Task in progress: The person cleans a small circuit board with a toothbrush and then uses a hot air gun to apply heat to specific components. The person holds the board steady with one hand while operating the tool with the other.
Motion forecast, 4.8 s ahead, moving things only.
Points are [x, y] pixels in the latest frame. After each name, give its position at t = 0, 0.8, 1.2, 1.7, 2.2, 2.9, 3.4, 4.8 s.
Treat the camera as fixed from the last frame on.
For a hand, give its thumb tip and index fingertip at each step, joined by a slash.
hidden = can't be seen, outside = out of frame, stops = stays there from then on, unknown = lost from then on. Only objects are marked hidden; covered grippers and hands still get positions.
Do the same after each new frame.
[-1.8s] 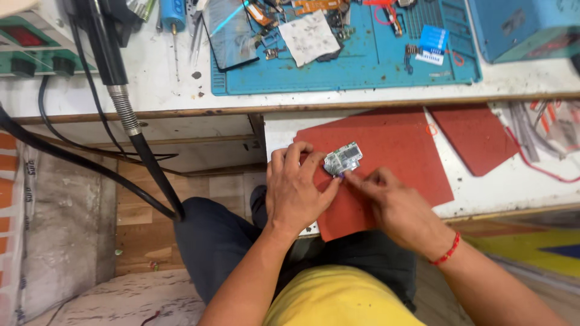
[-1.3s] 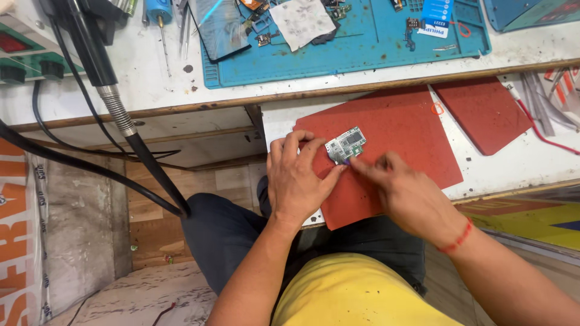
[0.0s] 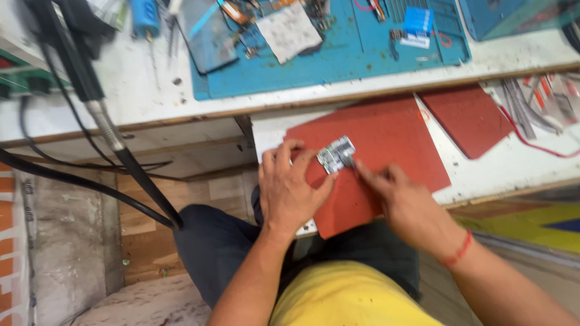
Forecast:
purple toothbrush: [353, 164] [348, 157] [342, 170] [383, 147] [383, 150] [423, 129] stops
black hot air gun: [77, 62] [77, 62] [77, 62] hidden hidden [339, 204] [347, 203] [278, 197]
right hand: [386, 191]/[360, 158] [373, 181]/[346, 154] [373, 191]/[346, 162] [406, 159]/[397, 142] [403, 160]/[396, 143] [360, 194]/[376, 152] [346, 189]/[355, 166] [345, 166]/[325, 144]

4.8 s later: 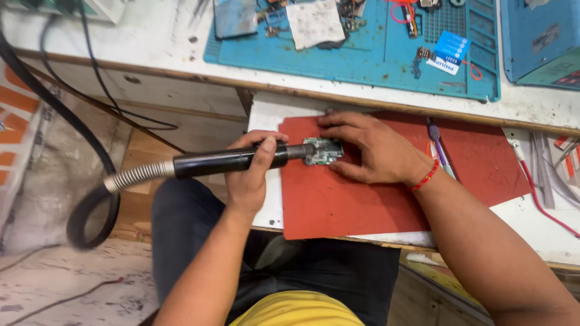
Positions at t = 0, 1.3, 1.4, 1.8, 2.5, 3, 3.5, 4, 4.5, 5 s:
black hot air gun: [233, 160] [222, 150] [231, 150] [232, 150] [235, 155] [232, 145] [228, 140] [224, 141] [228, 143] [226, 146]
small green circuit board: [323, 151] [318, 151] [318, 146] [318, 145] [316, 142] [317, 142] [317, 142] [314, 148] stops
left hand: [272, 141]/[283, 141] [276, 151]/[279, 142] [274, 148]/[276, 139] [279, 146]/[278, 136] [279, 145]/[280, 139] [286, 146]/[283, 134] [288, 149]/[284, 135] [283, 150]/[281, 140] [278, 145]/[276, 135] [280, 145]/[278, 135]
right hand: [337, 166]/[324, 135] [340, 156]/[326, 133] stops

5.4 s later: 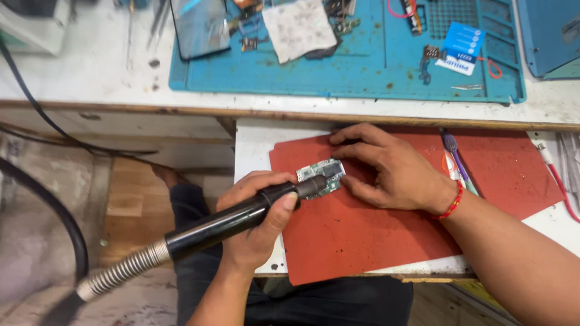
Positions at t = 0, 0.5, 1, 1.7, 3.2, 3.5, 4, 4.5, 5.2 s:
black hot air gun: [234, 220] [227, 226] [225, 220] [215, 215] [244, 231] [213, 219] [235, 227] [235, 219] [228, 215]
left hand: [281, 185]/[278, 170] [281, 196]/[281, 183] [290, 195]/[284, 175] [287, 191]/[281, 175] [292, 203]/[286, 184] [288, 197]/[283, 180] [289, 195]/[278, 173] [296, 197]/[285, 175] [294, 199]/[284, 177]

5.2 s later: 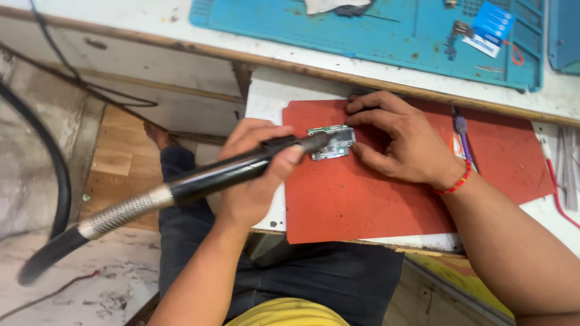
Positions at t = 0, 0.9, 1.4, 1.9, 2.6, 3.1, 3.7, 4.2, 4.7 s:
black hot air gun: [234, 172] [230, 171] [220, 172] [228, 177] [224, 167] [237, 175] [247, 176] [243, 186] [237, 171]
small green circuit board: [331, 142] [333, 145] [333, 146] [333, 142] [337, 142] [332, 141] [334, 151] [337, 155] [338, 149]
left hand: [304, 162]/[295, 140] [301, 154]/[289, 134] [282, 149]/[273, 131] [292, 156]/[281, 139] [288, 145]/[281, 131] [302, 153]/[288, 137] [309, 159]/[296, 143] [310, 161]/[296, 148] [308, 158]/[293, 141]
right hand: [357, 148]/[350, 123] [358, 151]/[349, 124] [361, 150]/[352, 123] [361, 151]/[353, 124] [374, 129]/[358, 97] [360, 151]/[345, 122] [360, 159]/[350, 133] [361, 159]/[352, 132] [360, 156]/[353, 129]

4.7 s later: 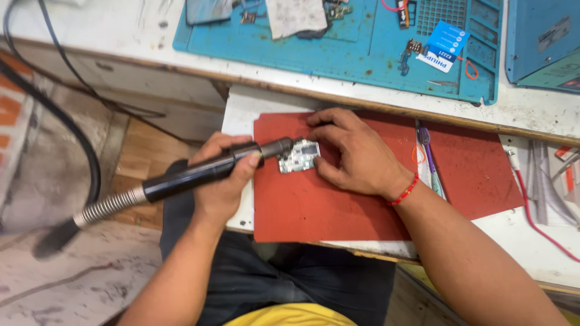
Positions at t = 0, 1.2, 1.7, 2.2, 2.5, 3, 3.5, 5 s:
black hot air gun: [201, 173] [222, 188] [191, 187] [209, 186] [207, 189] [203, 189] [202, 191] [201, 183]
left hand: [264, 163]/[254, 149] [257, 191]/[241, 165] [253, 187]/[249, 163] [265, 178]/[256, 163] [261, 181]/[250, 162] [254, 172]/[243, 157] [250, 175]/[243, 160] [250, 173]/[242, 156]
right hand: [319, 162]/[311, 138] [321, 164]/[309, 139] [319, 173]/[314, 146] [325, 171]/[317, 149] [320, 169]/[312, 145] [323, 165]/[312, 139] [319, 175]/[310, 134] [319, 165]/[308, 141]

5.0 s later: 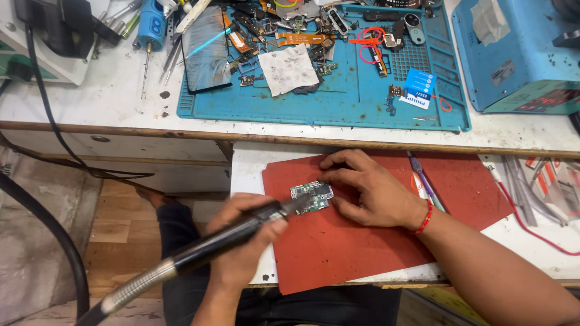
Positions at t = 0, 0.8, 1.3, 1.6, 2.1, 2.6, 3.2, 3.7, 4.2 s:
black hot air gun: [229, 237] [235, 247] [224, 246] [221, 240] [220, 234] [232, 248] [240, 254] [230, 252] [237, 251]
small green circuit board: [312, 197] [315, 194] [314, 198] [314, 197] [314, 195] [316, 197] [317, 192] [318, 193] [319, 187]
left hand: [279, 220]/[265, 202] [283, 233]/[276, 210] [274, 225]/[264, 208] [274, 221]/[265, 203] [274, 214]/[267, 199] [291, 235]/[276, 212] [285, 238]/[277, 209] [278, 229]/[269, 212] [286, 232]/[273, 210]

